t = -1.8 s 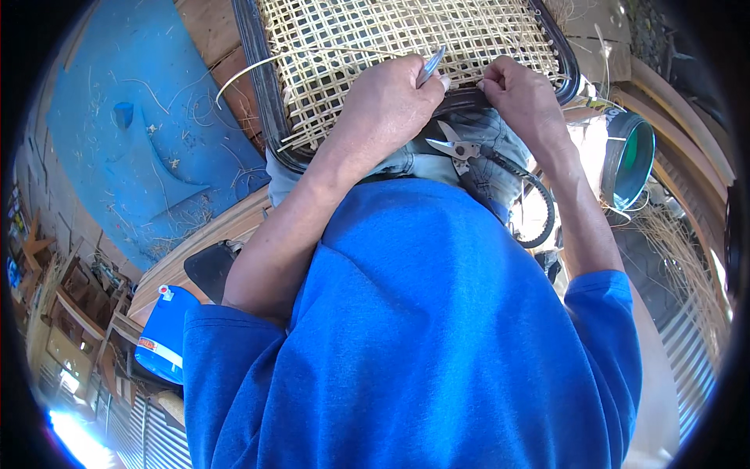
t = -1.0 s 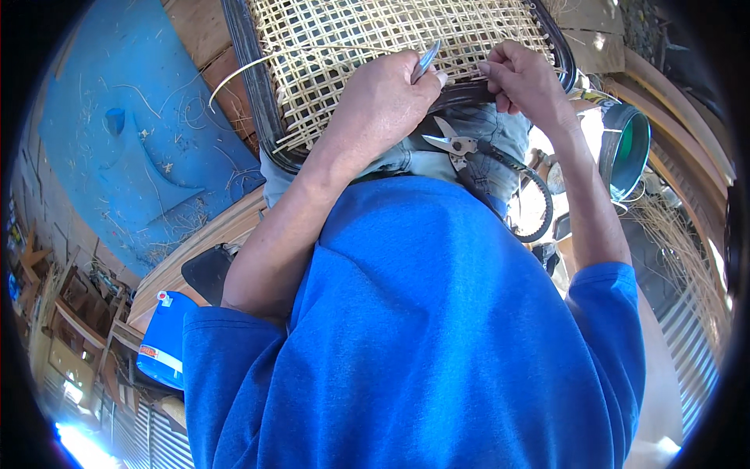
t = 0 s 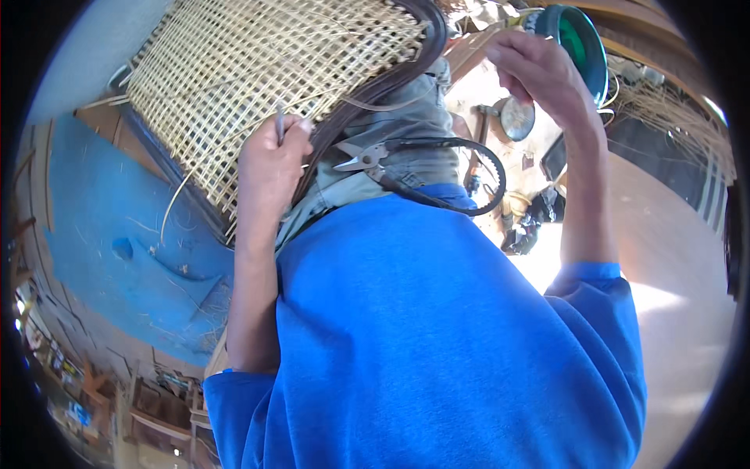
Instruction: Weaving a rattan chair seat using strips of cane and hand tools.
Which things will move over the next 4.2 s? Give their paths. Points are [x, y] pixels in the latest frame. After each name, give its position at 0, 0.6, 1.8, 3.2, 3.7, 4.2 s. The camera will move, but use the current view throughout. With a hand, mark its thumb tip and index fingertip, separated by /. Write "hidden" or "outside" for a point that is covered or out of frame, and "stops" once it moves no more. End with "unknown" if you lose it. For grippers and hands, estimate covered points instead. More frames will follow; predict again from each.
metal weaving awl with dark handle: [280, 123] [350, 55] hidden [364, 55] [368, 58] hidden
long cane strip: [275, 103] [318, 56] [371, 41] [407, 52] [403, 40] [403, 48]
small dark scissors: hidden hidden [455, 42] [480, 8] [488, 26] [455, 32]
left hand: [304, 122]/[306, 131] [355, 74]/[324, 78] [349, 61]/[339, 54] [364, 75]/[342, 72] [356, 72]/[340, 72] [352, 70]/[343, 58]
right hand: [489, 47]/[493, 64] [504, 146]/[508, 135] [442, 11]/[405, 41] [548, 2]/outside outside/[439, 18] [444, 3]/[401, 38]

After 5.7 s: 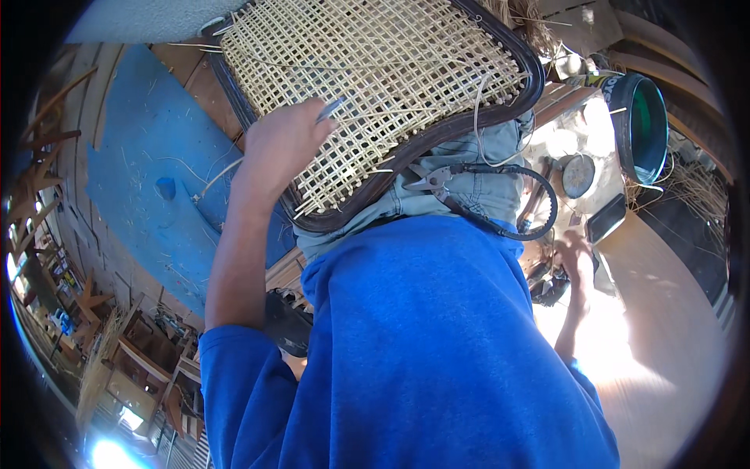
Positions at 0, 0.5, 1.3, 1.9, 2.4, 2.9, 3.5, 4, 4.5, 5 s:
metal weaving awl with dark handle: [329, 110] [285, 125] [262, 102] [218, 96] [314, 74] [441, 73] [462, 87] [449, 85] [443, 84] [442, 98]
pruning shears with loop handle: [463, 188] [463, 188] [463, 188] [463, 188] [449, 191] [481, 205] [509, 184] [511, 159] [512, 158] [511, 189]
long cane strip: [387, 108] [380, 116] [374, 112] [328, 104] [345, 107] [310, 112] [328, 111] [312, 115] [315, 116] [302, 126]
small dark scissors: [557, 260] hidden hidden hidden hidden hidden hidden hidden hidden [550, 241]
left hand: [330, 124]/[313, 122] [289, 133]/[275, 132] [283, 104]/[264, 119] [231, 102]/[224, 107] [232, 27]/[223, 23] [438, 89]/[437, 84] [464, 110]/[462, 103] [456, 111]/[455, 106] [457, 107]/[447, 109] [437, 108]/[423, 101]
right hand: [557, 232]/[564, 230] [545, 158]/[537, 148] [596, 170]/[600, 178] [484, 209]/[480, 190] [457, 218]/[469, 165] [503, 220]/[493, 190] [490, 206]/[514, 187] [486, 177]/[505, 167] [488, 177]/[510, 164] [490, 201]/[505, 184]

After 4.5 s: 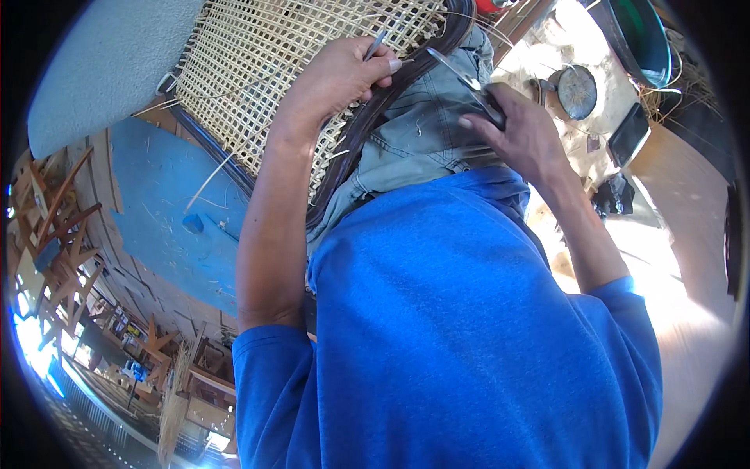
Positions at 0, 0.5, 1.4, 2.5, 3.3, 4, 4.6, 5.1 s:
metal weaving awl with dark handle: [374, 46] [381, 60] [386, 61] [363, 40] [343, 65] [408, 35] [403, 56] [393, 70]
pruning shears with loop handle: [478, 94] [496, 130] [496, 122] [517, 139] [544, 155] stops
long cane strip: [252, 135] [259, 152] stops
left hand: [397, 63]/[392, 68] [377, 72]/[364, 71] [385, 67]/[374, 68] [385, 49]/[368, 58] [335, 86]/[331, 80] [383, 56]/[389, 49] [395, 66]/[393, 52] [380, 79]/[374, 65]
right hand: [463, 124]/[489, 101] [478, 149]/[494, 124] [478, 143]/[488, 113] [507, 152]/[525, 132] [424, 45]/[418, 36] [446, 27]/[429, 10] [462, 92]/[454, 78] [452, 94]/[447, 81]

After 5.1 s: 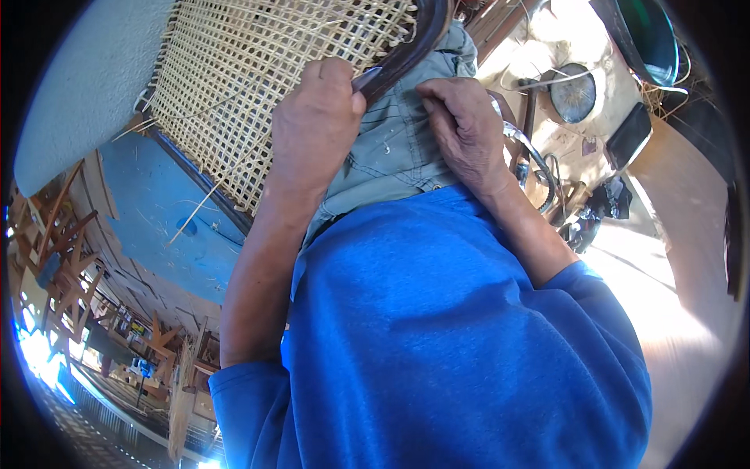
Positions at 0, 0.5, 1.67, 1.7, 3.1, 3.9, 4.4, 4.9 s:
metal weaving awl with dark handle: [364, 80] [383, 105] [381, 99] [383, 99] [362, 45] [313, 71] [309, 67] [319, 61]
long cane strip: [229, 174] [229, 174] [229, 174] [229, 174] [229, 174] [237, 206] [235, 205] [249, 201]
left hand: [351, 90]/[344, 76] [364, 114]/[360, 95] [367, 111]/[359, 89] [368, 113]/[362, 91] [365, 59]/[348, 50] [308, 94]/[309, 93] [332, 84]/[321, 101] [329, 86]/[328, 96]
right hand: [430, 103]/[424, 90] [433, 109]/[425, 94] [432, 107]/[424, 92] [433, 108]/[426, 93] [439, 82]/[432, 67] [394, 48]/[377, 43] [403, 47]/[381, 44] [416, 49]/[394, 46]

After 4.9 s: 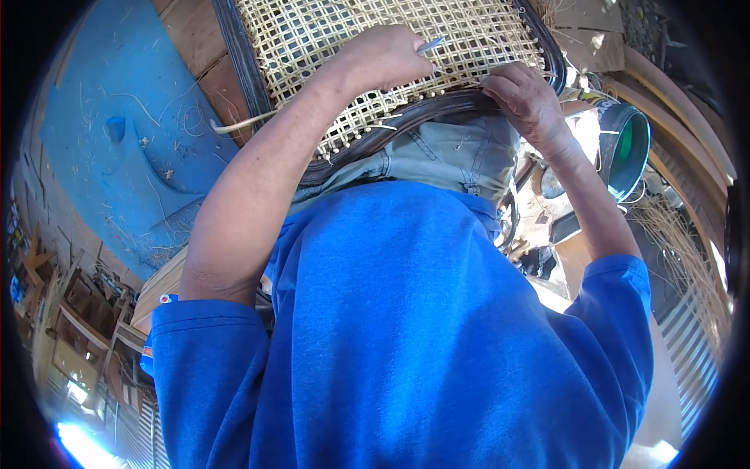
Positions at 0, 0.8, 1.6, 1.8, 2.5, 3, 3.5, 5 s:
metal weaving awl with dark handle: [429, 46] [376, 60] [358, 1] [457, 95] [499, 104] [498, 100] [496, 95] [473, 176]
long cane strip: [270, 115] [440, 51] [412, 58] [412, 58] [274, 102] [269, 103] [262, 101] [278, 93]
left hand: [422, 69]/[405, 74] [416, 59]/[394, 64] [402, 25]/[392, 40] [482, 102]/[471, 123] [451, 74]/[430, 70] stops
right hand: [494, 92]/[486, 80] [476, 77]/[476, 65] [464, 94]/[469, 75] [459, 163]/[423, 133] [513, 117]/[508, 104] [512, 106]/[516, 108] [510, 101]/[513, 95] [467, 184]/[473, 181]

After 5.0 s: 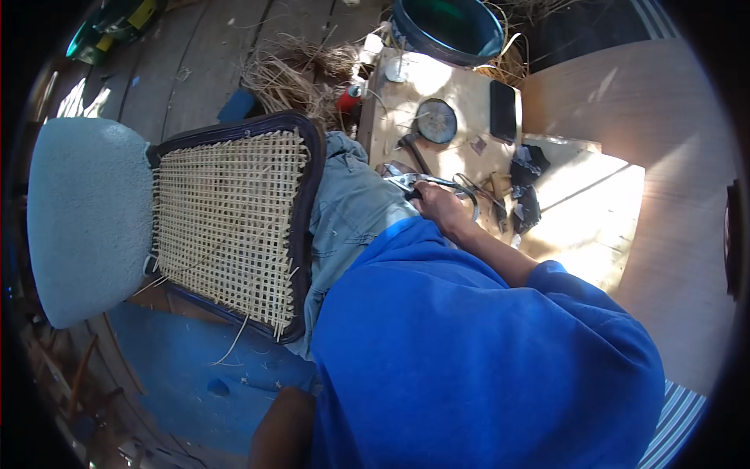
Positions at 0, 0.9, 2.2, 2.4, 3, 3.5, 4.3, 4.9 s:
metal weaving awl with dark handle: [410, 191] hidden hidden hidden hidden hidden [316, 156] [288, 161]
small wooden peg: hidden hidden hidden hidden [295, 351] [296, 196] hidden hidden
left hand: outside [370, 345]/[365, 329] [404, 375]/[400, 373] [402, 363]/[395, 360] [295, 361]/[289, 354] [294, 206]/[292, 206] [295, 207]/[291, 199] [294, 201]/[295, 200]
right hand: [413, 202]/[417, 192] [457, 142]/[460, 144] [406, 161]/[398, 159] [405, 186]/[396, 183] [425, 189]/[430, 184] [419, 193]/[424, 192] [307, 169]/[302, 161] [279, 180]/[269, 169]

